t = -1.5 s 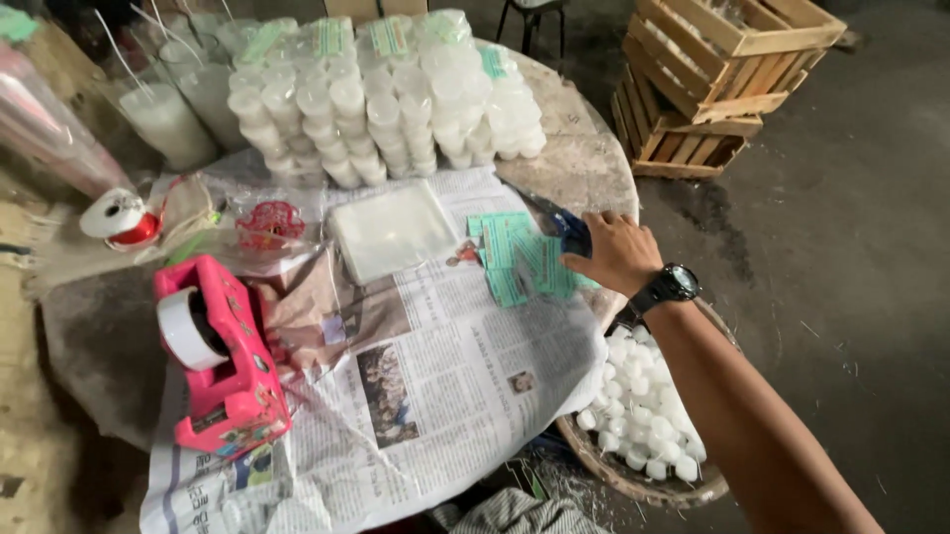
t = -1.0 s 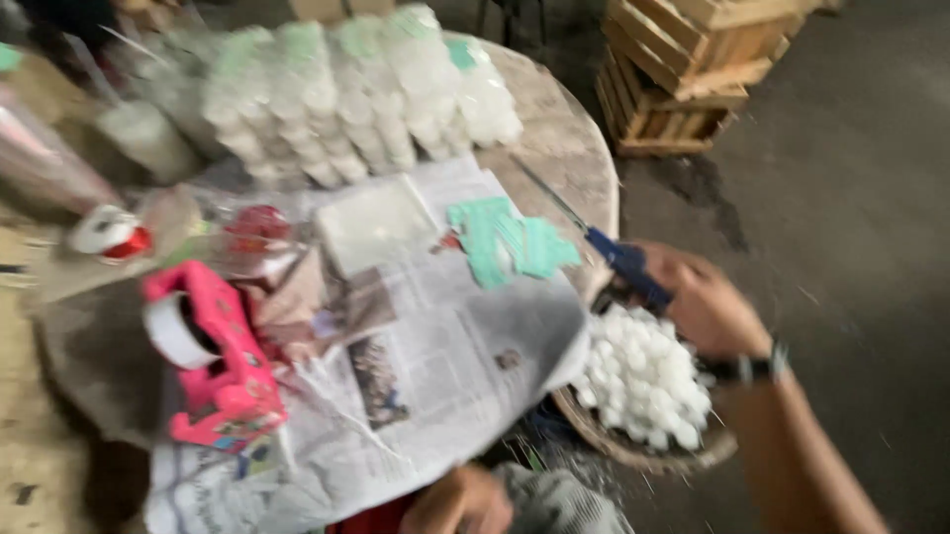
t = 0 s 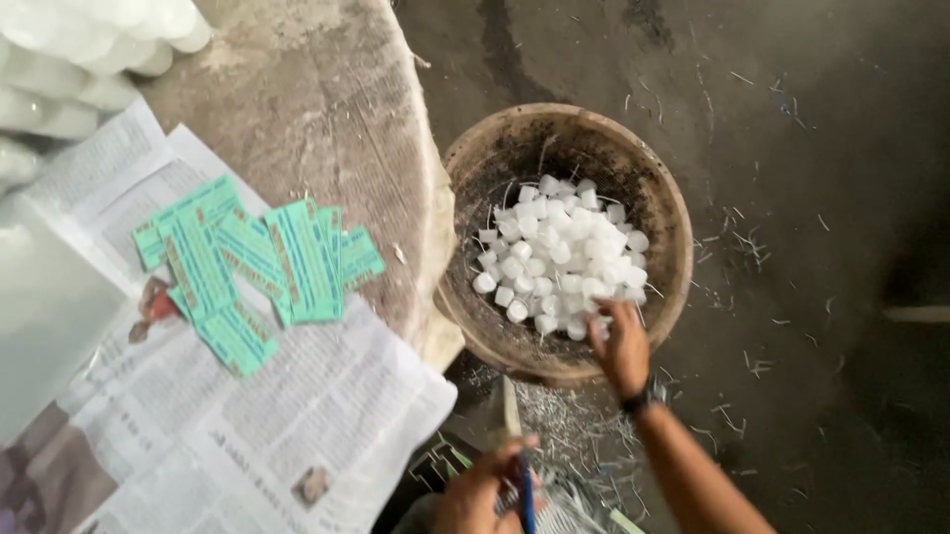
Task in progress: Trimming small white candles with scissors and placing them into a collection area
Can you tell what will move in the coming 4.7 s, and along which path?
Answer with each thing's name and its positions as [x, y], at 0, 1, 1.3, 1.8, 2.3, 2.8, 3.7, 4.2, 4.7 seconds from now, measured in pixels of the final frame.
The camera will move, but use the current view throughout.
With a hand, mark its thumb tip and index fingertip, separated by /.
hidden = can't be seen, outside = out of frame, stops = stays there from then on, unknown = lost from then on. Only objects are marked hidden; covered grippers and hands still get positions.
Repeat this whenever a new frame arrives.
blue-handled scissors: [521, 457] [531, 431] [543, 493] outside outside outside outside outside outside
small white candle: [601, 325] [623, 378] [611, 485] outside outside outside outside outside outside
left hand: [543, 502]/[535, 437] [556, 498]/[514, 405] outside/[515, 464] outside outside outside outside outside outside
right hand: [590, 315]/[597, 298] [652, 374]/[641, 359] [635, 477]/[600, 440] outside/[614, 530] outside/[605, 533] outside outside/[663, 530] outside outside

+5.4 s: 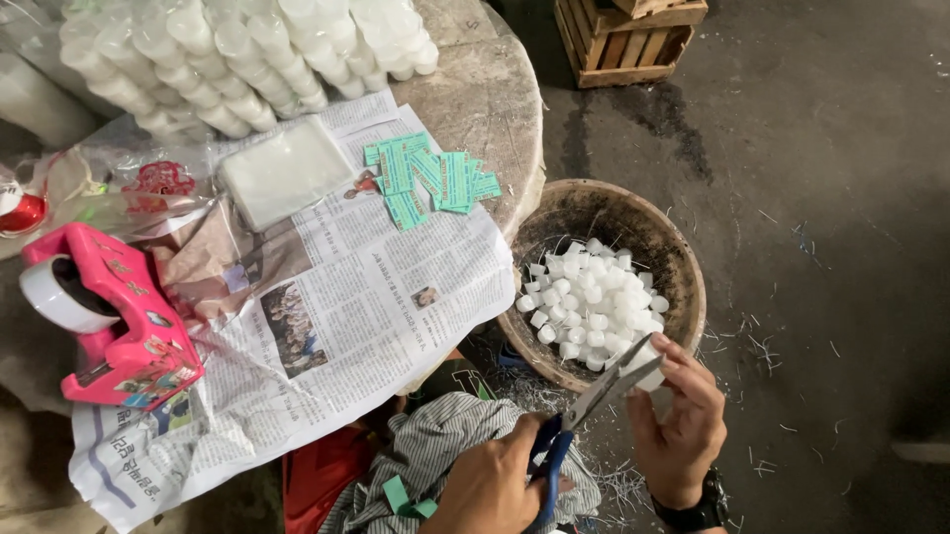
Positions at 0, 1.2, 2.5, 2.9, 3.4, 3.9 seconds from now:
blue-handled scissors: [570, 421] [432, 218] stops
grey striped cloth: [445, 449] [501, 483] [504, 448] [508, 462] [481, 456] [454, 456]
small white candle: [643, 368] [615, 370] [593, 414] [585, 410] [535, 404] [486, 345]
left hand: [564, 468]/[554, 429] [477, 453]/[450, 471] [490, 396]/[480, 395] [503, 407]/[499, 396] [501, 398]/[508, 375] [458, 481]/[469, 452]
right hand: [642, 384]/[669, 370] [616, 398]/[621, 351] [608, 451]/[585, 404] [602, 435]/[567, 392] [532, 433]/[535, 382] [495, 332]/[458, 346]

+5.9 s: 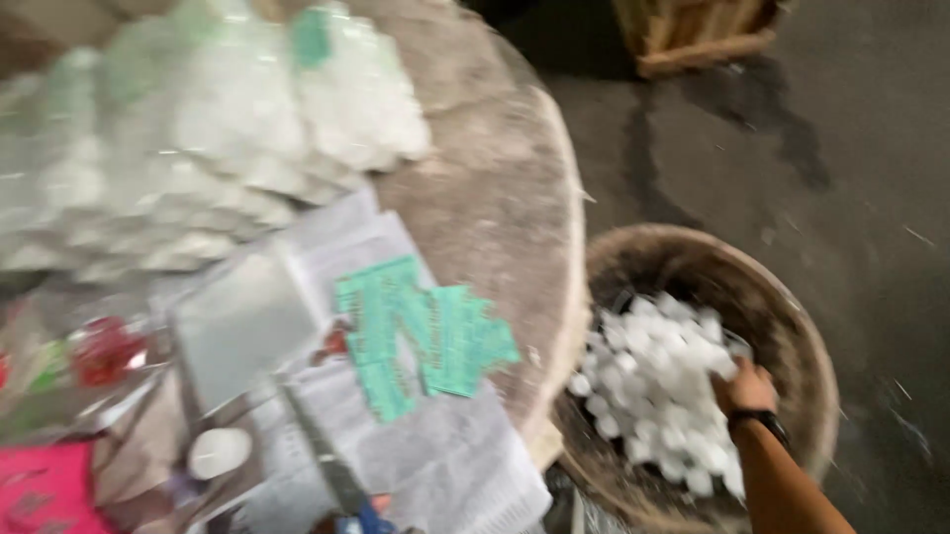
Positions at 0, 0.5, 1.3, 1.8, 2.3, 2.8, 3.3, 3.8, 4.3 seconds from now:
blue-handled scissors: hidden [369, 495] outside outside outside outside outside outside outside
small white candle: hidden [720, 408] outside outside outside outside outside outside outside
right hand: [710, 375]/[733, 359] [716, 415]/[724, 395] outside outside outside outside outside outside outside

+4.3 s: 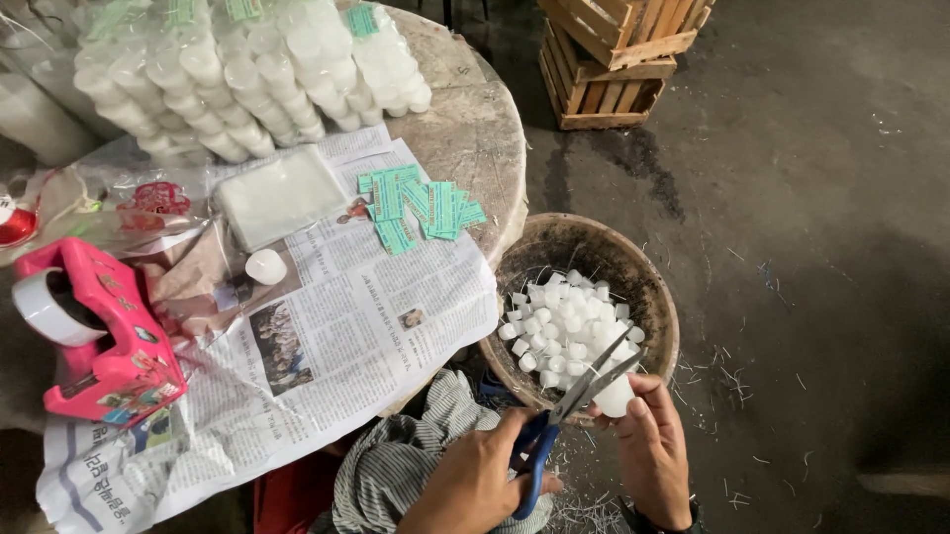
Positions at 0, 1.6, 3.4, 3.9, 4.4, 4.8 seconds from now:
blue-handled scissors: [555, 415] [418, 275] stops
grey striped cloth: [416, 452] [416, 452] [433, 488] [435, 478] [421, 476] [422, 474]
small white candle: [613, 395] [591, 388] hidden [544, 450] [521, 457] [520, 455]
left hand: [561, 482]/[539, 426] [511, 451]/[476, 438] [515, 464]/[507, 441] [495, 444]/[485, 425] [493, 427]/[488, 414] [497, 459]/[497, 427]
right hand: [634, 400]/[619, 385] [609, 403]/[600, 371] [548, 464]/[538, 445] [561, 447]/[532, 427] [535, 478]/[519, 423] [512, 461]/[509, 430]

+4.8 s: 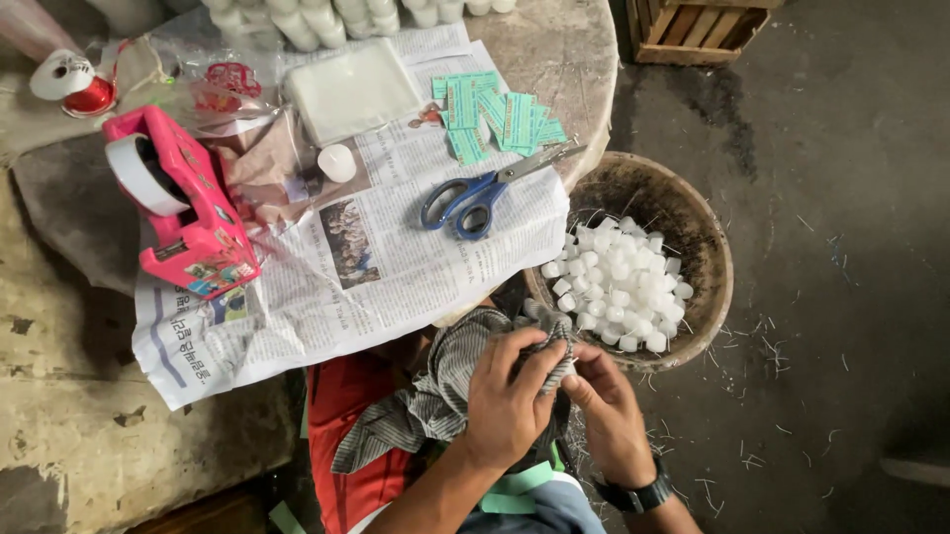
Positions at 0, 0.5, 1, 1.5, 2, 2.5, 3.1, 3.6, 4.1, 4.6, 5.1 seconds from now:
blue-handled scissors: [493, 182] [493, 182] [493, 182] [493, 182] [493, 182] [493, 182] [520, 153] [558, 238] [586, 301] [642, 309] [647, 335]
grey striped cloth: [468, 383] [457, 387] [444, 417] [480, 412] [460, 413] [436, 364] [551, 372] stops
small white candle: [575, 375] [574, 373] [573, 372] [557, 378] [441, 194] [378, 142] stops
small white candle: hidden hidden hidden hidden hidden hidden hidden [664, 272] [683, 273] [710, 302] [706, 328]
left hand: [562, 372]/[562, 343] [567, 368]/[572, 342] [534, 367]/[541, 360] [522, 337]/[532, 342] [535, 425]/[544, 428] [450, 410]/[455, 383] [484, 205]/[477, 160] unknown
right hand: [566, 380]/[564, 352] [567, 375]/[556, 359] [569, 396]/[574, 352] [564, 393]/[556, 355] [435, 215]/[433, 155] [427, 129]/[434, 71] [646, 327]/[647, 327] [655, 271]/[674, 269] [693, 268]/[693, 263] [715, 314]/[713, 283] [712, 343]/[717, 311]

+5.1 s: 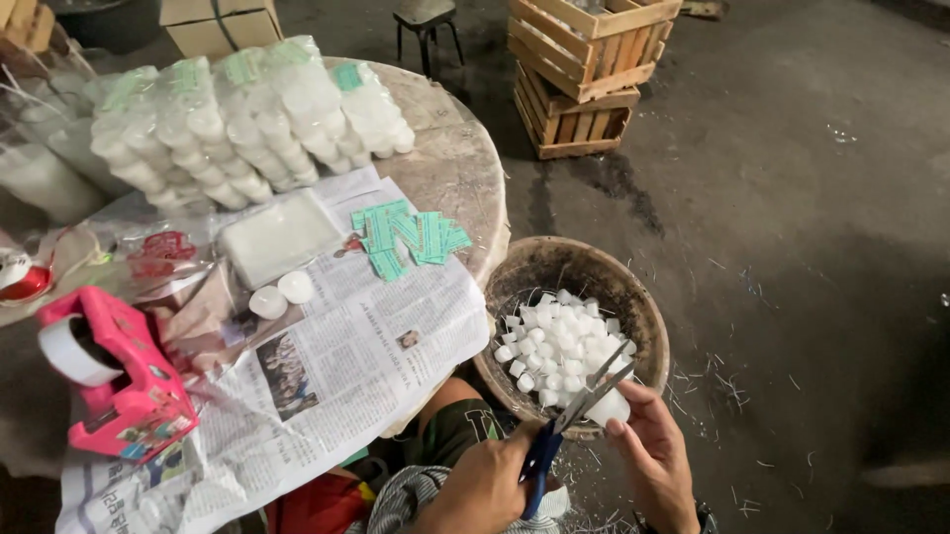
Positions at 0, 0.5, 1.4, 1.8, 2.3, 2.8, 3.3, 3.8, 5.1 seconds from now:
blue-handled scissors: [558, 424] [548, 441] [550, 453] [556, 457] [563, 457] [558, 455] [553, 438] [422, 286] [411, 290]
small white candle: [607, 405] [610, 408] [617, 400] [627, 401] [628, 400] [633, 401] [636, 399] [610, 410] [555, 467]
left hand: [551, 464]/[546, 442] [528, 490]/[524, 411] [525, 500]/[527, 467] [543, 502]/[532, 483] [567, 523]/[538, 485] [551, 504]/[546, 472] [545, 466]/[540, 435] [399, 307]/[400, 308] [516, 469]/[505, 452]
right hand: [613, 419]/[614, 387] [640, 414]/[606, 389] [621, 420]/[618, 382] [621, 426]/[635, 389] [624, 420]/[647, 401] [624, 413]/[640, 404] [629, 411]/[656, 394] [612, 430]/[622, 395] [577, 456]/[551, 453]

